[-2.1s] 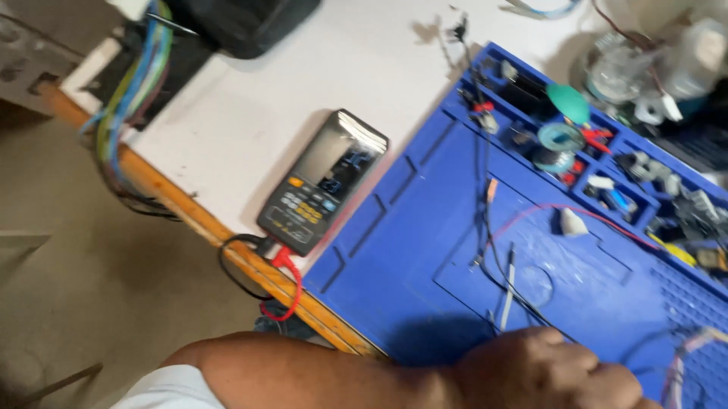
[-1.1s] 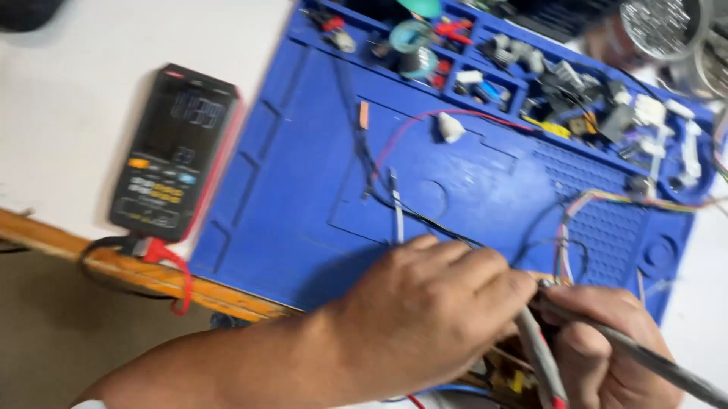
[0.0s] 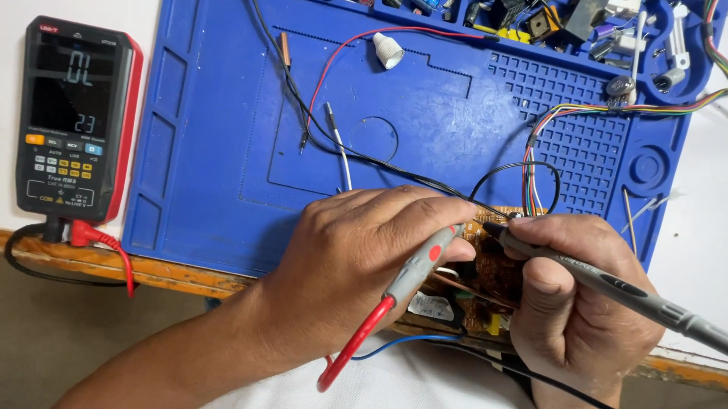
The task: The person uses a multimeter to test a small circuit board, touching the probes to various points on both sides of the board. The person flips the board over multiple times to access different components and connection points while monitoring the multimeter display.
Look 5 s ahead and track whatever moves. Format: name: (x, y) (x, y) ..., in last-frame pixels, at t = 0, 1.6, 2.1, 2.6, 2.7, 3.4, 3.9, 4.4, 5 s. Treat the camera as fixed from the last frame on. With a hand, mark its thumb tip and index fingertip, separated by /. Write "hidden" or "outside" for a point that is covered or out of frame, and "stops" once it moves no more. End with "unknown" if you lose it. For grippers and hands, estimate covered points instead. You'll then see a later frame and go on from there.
orange and green circuit board: (480, 278) (480, 278) (480, 278) (480, 278) (480, 278) (480, 278) (448, 284) (451, 285) (454, 287)
gray multimeter probe with red tip and lead: (421, 265) hidden hidden (484, 277) (483, 295) (261, 298) (309, 367) (329, 341) (311, 367)
gray multimeter probe with black tip and lead: (614, 286) hidden hidden (557, 241) (568, 257) (666, 372) (561, 356) (569, 371) (567, 368)
left hand: (471, 249)/(475, 219) (456, 244)/(484, 178) (459, 247)/(483, 188) (472, 274)/(461, 244) (476, 267)/(464, 245) (326, 267)/(345, 219) (365, 340)/(358, 337) (375, 319)/(379, 320) (375, 330)/(374, 328)

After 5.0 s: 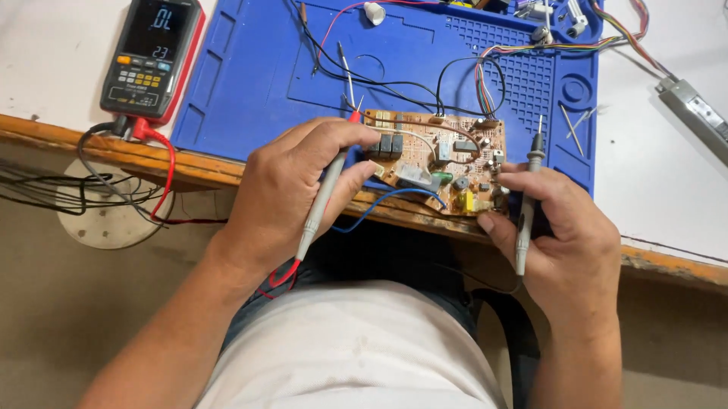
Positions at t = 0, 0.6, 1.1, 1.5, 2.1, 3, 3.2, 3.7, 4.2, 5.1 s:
orange and green circuit board: (435, 161) (434, 151) (432, 149) (429, 152) (435, 152) (433, 151) (432, 151) (434, 150) (463, 99) (458, 94)
gray multimeter probe with red tip and lead: (325, 191) (343, 180) (348, 175) (346, 179) (336, 182) (321, 190) (337, 180) (340, 186) (339, 109) (334, 114)
gray multimeter probe with black tip and lead: (528, 209) (518, 206) (515, 210) (517, 216) (529, 220) (541, 223) (540, 222) (550, 215) (611, 114) (608, 104)
left hand: (374, 168)/(372, 139) (377, 163)/(383, 133) (378, 153)/(382, 126) (372, 158)/(378, 130) (364, 146)/(374, 129) (356, 152)/(361, 137) (356, 140)/(368, 132) (367, 151)/(365, 127) (379, 71)/(382, 36) (366, 79)/(374, 43)
right hand: (484, 216)/(503, 180) (477, 212)/(500, 185) (470, 212)/(497, 187) (474, 224)/(502, 191) (480, 232)/(507, 198) (499, 227)/(527, 198) (497, 228)/(522, 197) (497, 222)/(536, 199) (569, 85)/(578, 92) (574, 69)/(575, 85)

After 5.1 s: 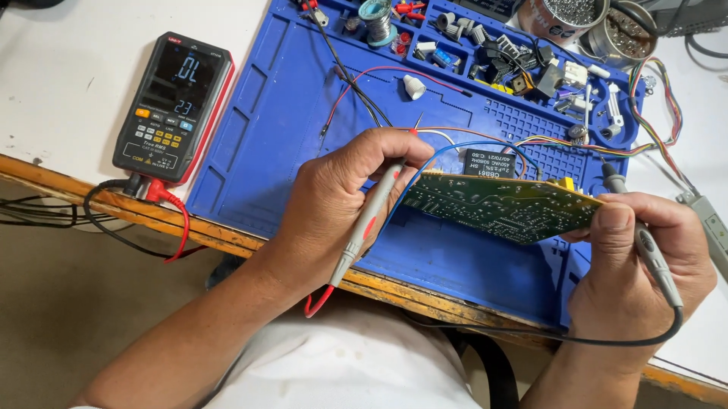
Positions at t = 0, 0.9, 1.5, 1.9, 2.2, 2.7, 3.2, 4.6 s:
orange and green circuit board: (498, 204) (499, 212) (502, 213) (502, 216) stops
gray multimeter probe with red tip and lead: (372, 214) (368, 221) (367, 221) (366, 225) stops
gray multimeter probe with black tip and lead: (645, 242) (641, 255) (640, 256) (640, 262) (640, 267) (639, 270) (637, 267) (638, 263)
left hand: (408, 178)/(425, 154) (409, 183)/(424, 164) (408, 185)/(423, 167) (409, 189)/(422, 170) (411, 189)/(425, 174) (410, 189)/(423, 179) (412, 190)/(424, 175) (413, 185)/(425, 165)
right hand: (617, 201)/(612, 206) (615, 220)/(612, 220) (615, 225)/(612, 225) (616, 235)/(614, 228) (616, 243)/(618, 235) (613, 245)/(617, 235) (616, 245)/(616, 236) (617, 238)/(617, 230)

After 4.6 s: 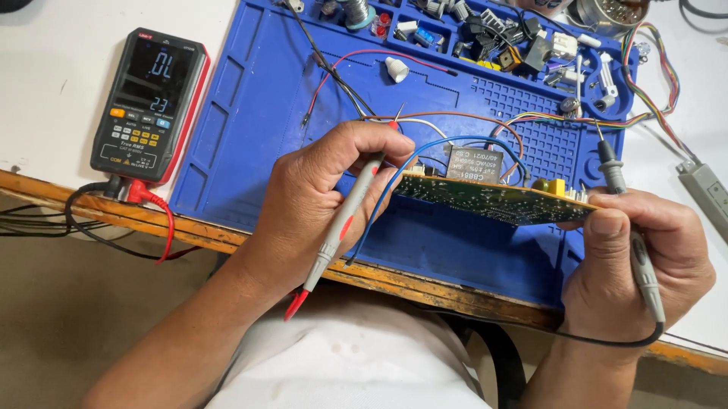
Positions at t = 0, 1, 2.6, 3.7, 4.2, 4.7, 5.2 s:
gray multimeter probe with red tip and lead: (346, 216) (349, 219) (323, 134) stops
gray multimeter probe with black tip and lead: (634, 236) (633, 246) hidden hidden hidden (619, 192) (638, 241)
black box-shaped capacitor: hidden outside outside (322, 72) (323, 76) (324, 80) (354, 136)
left hand: (396, 170)/(405, 147) (394, 177)/(407, 156) outside (319, 126)/(336, 39) (328, 132)/(337, 42) (332, 143)/(330, 55) (357, 177)/(344, 128)
right hand: (611, 212)/(612, 204) (606, 228)/(610, 216) unknown

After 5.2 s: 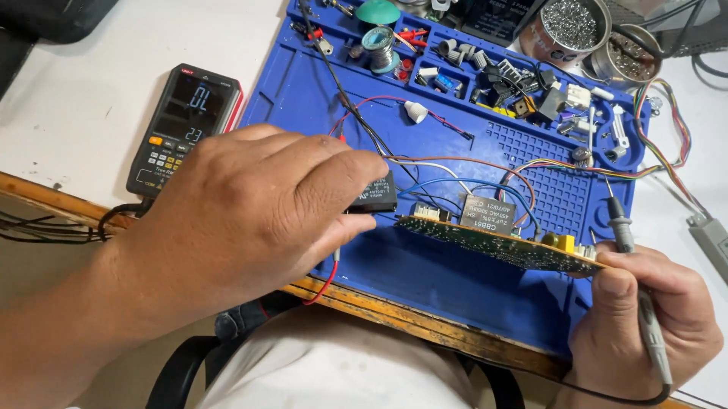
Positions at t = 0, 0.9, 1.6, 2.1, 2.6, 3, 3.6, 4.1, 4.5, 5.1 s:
orange and green circuit board: (498, 244) (501, 253) (506, 258) (506, 263) (503, 269) (503, 269) (502, 264) (484, 276) (480, 282) (505, 298)
gray multimeter probe with black tip and lead: (640, 293) (638, 303) (635, 306) (632, 310) (628, 317) (630, 315) (629, 311) (618, 324) (609, 325) (626, 323)
black box-shaped capacitor: (372, 191) (434, 228) (452, 229) (474, 239) (479, 247) (483, 249) (487, 245) (389, 146) outside hidden
left hand: (370, 217)/(362, 177) (431, 249)/(444, 201) (451, 257)/(463, 206) (473, 269)/(485, 218) (478, 271)/(488, 225) (484, 276)/(493, 226) (472, 266)/(498, 223) (381, 174)/(381, 110) outside (423, 256)/(416, 229)
right hand: (615, 271)/(619, 257) (603, 295)/(607, 276) (602, 299)/(607, 284) (604, 300)/(607, 285) (587, 305)/(591, 290) (587, 304)/(591, 291) (590, 298)/(596, 284) (587, 320)/(586, 305) (577, 343)/(572, 323) (591, 334)/(571, 312)

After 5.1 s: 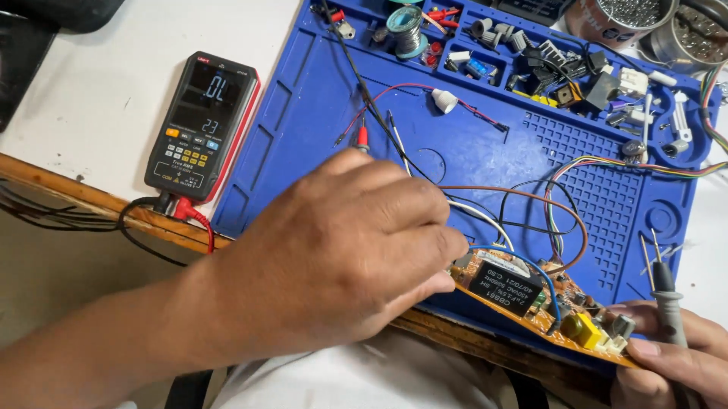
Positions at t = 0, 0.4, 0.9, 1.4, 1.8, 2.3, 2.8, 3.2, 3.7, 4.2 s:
orange and green circuit board: (535, 304) (526, 303) (531, 300) (537, 229) (538, 224) (546, 242) (533, 255) (506, 273) (498, 260) (495, 259)
gray multimeter probe with black tip and lead: (675, 341) (674, 341) (685, 344) (708, 263) (709, 261) (727, 299) (698, 328) (654, 366) (612, 355) (601, 353)
left hand: (450, 266)/(443, 238) (435, 289)/(440, 249) (443, 272)/(437, 248) (445, 195)/(450, 184) (440, 190)/(450, 174) (438, 217)/(442, 202) (414, 224)/(432, 226) (397, 245)/(420, 259) (406, 246)/(421, 259) (426, 263)/(424, 259)
right hand: (633, 350)/(609, 324) (629, 356)/(601, 326) (644, 354)/(644, 334) (686, 234)/(660, 226) (681, 230)/(671, 222) (689, 271)/(686, 258) (645, 306)/(655, 287) (596, 347)/(608, 334) (558, 326)/(569, 322) (547, 328)/(559, 319)

